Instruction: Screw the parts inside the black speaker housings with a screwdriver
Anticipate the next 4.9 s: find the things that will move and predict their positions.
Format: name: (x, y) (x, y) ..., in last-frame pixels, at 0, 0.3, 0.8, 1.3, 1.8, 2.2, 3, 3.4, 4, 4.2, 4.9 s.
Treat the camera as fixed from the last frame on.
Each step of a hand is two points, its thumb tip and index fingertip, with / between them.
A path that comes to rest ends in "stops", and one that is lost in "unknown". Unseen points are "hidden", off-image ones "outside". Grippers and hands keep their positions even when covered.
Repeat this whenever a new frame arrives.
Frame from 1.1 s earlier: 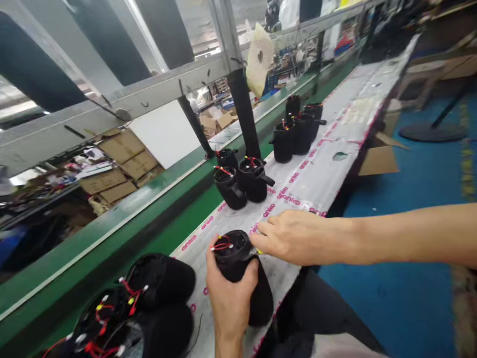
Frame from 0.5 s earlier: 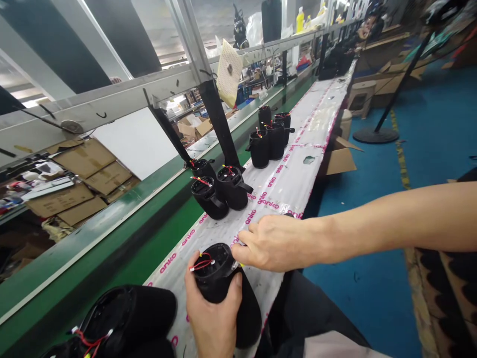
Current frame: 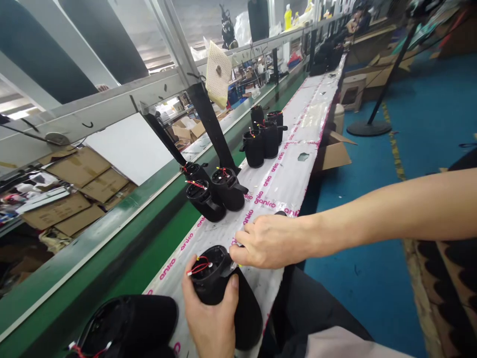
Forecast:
yellow and black screwdriver: (239, 262) (237, 263) (229, 250) (237, 264) (238, 263) (239, 260) (238, 256) (234, 266) (237, 265) stops
left hand: (227, 270)/(196, 256) (229, 271)/(197, 258) (215, 271)/(190, 255) (221, 267)/(195, 251) (227, 265)/(197, 251) (227, 264)/(194, 254) (205, 274)/(186, 258) (216, 272)/(188, 257) (219, 272)/(195, 257) stops
right hand: (245, 247)/(243, 253) (244, 249)/(242, 254) (227, 257)/(231, 246) (243, 248)/(242, 253) (246, 246)/(245, 251) (244, 249)/(242, 252) (235, 258)/(236, 251) (238, 251)/(238, 254) (241, 245)/(240, 252) (243, 244)/(240, 251) (245, 245)/(243, 251)

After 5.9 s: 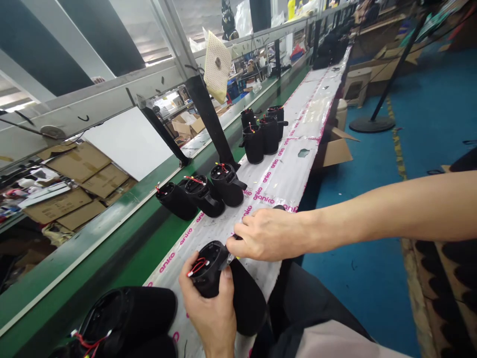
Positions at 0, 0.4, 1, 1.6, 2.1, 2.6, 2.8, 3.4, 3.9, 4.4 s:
black speaker housing with wires: (231, 287) (234, 285) (233, 284) (230, 283) (229, 287) (231, 287) (226, 293) (226, 289) (228, 291) (225, 298)
yellow and black screwdriver: (236, 254) (248, 241) (249, 234) (233, 251) (229, 240) (240, 241) (243, 249) (241, 256) (241, 257) (235, 259)
left hand: (221, 262)/(197, 254) (224, 259)/(197, 253) (222, 258)/(198, 251) (224, 260)/(202, 245) (220, 261)/(188, 246) (224, 255)/(203, 246) (225, 257)/(195, 250) (225, 256)/(196, 253) (232, 259)/(202, 246) (222, 265)/(197, 252)
right hand: (241, 240)/(241, 243) (250, 237)/(247, 244) (243, 237)/(243, 242) (234, 246)/(235, 243) (225, 256)/(212, 236) (241, 250)/(239, 239) (246, 251)/(247, 246) (252, 248)/(243, 251) (253, 247)/(248, 252) (233, 261)/(237, 251)

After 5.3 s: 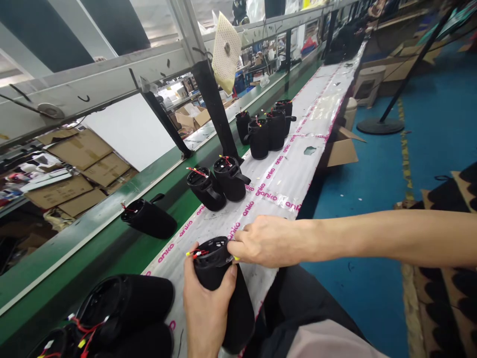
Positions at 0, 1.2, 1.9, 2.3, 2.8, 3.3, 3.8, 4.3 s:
yellow and black screwdriver: (237, 259) (238, 257) (240, 247) (235, 247) (241, 237) (249, 223) (238, 247) (238, 251)
right hand: (240, 251)/(243, 250) (242, 252)/(243, 250) (237, 255)/(242, 244) (246, 233)/(243, 239) (243, 230)/(240, 233) (243, 228)/(238, 231) (237, 252)/(243, 240) (237, 257)/(242, 246)

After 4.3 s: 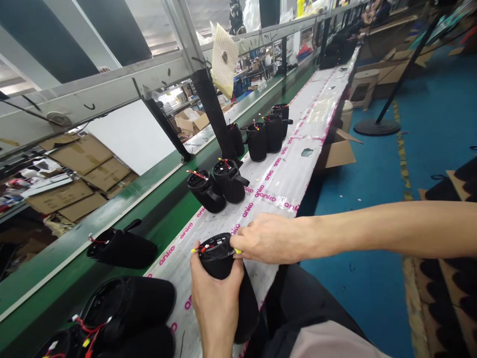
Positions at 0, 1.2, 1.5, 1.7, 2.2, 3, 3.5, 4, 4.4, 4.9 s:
left hand: (234, 252)/(200, 242) (217, 252)/(202, 242) (221, 253)/(198, 242) (226, 254)/(201, 241) (230, 254)/(200, 241) (228, 256)/(194, 245) (233, 255)/(194, 247) (231, 253)/(190, 251) (233, 253)/(196, 243) (222, 264)/(191, 246)
right hand: (237, 257)/(242, 246) (231, 250)/(230, 240) (230, 254)/(233, 243) (233, 255)/(236, 246) (237, 254)/(240, 245) (231, 258)/(235, 247) (236, 259)/(241, 248) (239, 251)/(240, 251) (236, 252)/(239, 242) (228, 261)/(234, 249)

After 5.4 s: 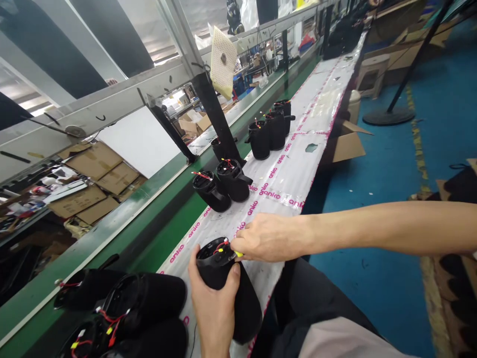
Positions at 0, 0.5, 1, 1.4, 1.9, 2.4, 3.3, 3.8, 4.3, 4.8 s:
black speaker housing with wires: (230, 288) (230, 286) (232, 283) (235, 280) (229, 287) (220, 280) (224, 270) (214, 277) (219, 276) (219, 276)
yellow and black screwdriver: (238, 254) (240, 255) (240, 253) (241, 248) (237, 241) (230, 261) (231, 253) (228, 253) (223, 253) (224, 254)
left hand: (232, 259)/(198, 245) (234, 255)/(198, 246) (235, 255)/(201, 243) (237, 252)/(205, 239) (219, 259)/(193, 248) (217, 257)/(186, 254) (222, 250)/(187, 248) (202, 255)/(183, 254) (208, 255)/(184, 250) (210, 256)/(182, 251)
right hand: (239, 259)/(244, 250) (248, 247)/(246, 251) (244, 248)/(243, 246) (242, 248)/(242, 242) (233, 251)/(235, 238) (234, 268)/(236, 256) (246, 249)/(241, 250) (234, 250)/(235, 249) (225, 253)/(229, 246) (225, 259)/(230, 251)

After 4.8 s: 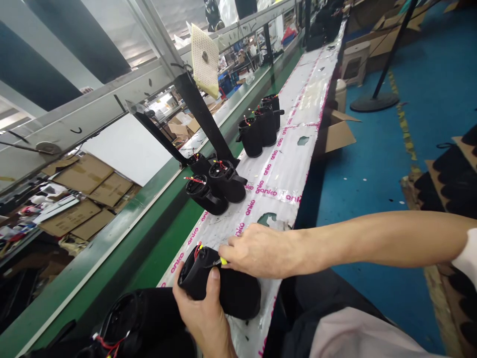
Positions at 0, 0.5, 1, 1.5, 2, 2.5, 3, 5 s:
black speaker housing with wires: (222, 283) (222, 281) (222, 282) (221, 282) (222, 294) (223, 294) (227, 292) hidden
yellow and black screwdriver: (224, 261) (226, 263) (222, 266) (234, 280) (224, 261) (225, 260) (233, 253) hidden
black speaker housing with wires: (61, 351) hidden hidden hidden hidden hidden hidden outside
left hand: (210, 265)/(182, 262) (216, 260)/(180, 266) (213, 264)/(178, 267) (211, 260)/(180, 263) (209, 270)/(182, 262) (210, 272)/(185, 262) (222, 273)/(191, 256) unknown
right hand: (225, 266)/(231, 257) (239, 259)/(235, 259) (232, 263)/(231, 262) (240, 281)/(245, 276) (236, 245)/(230, 252) (235, 242)/(230, 250) (234, 247)/(235, 245) outside

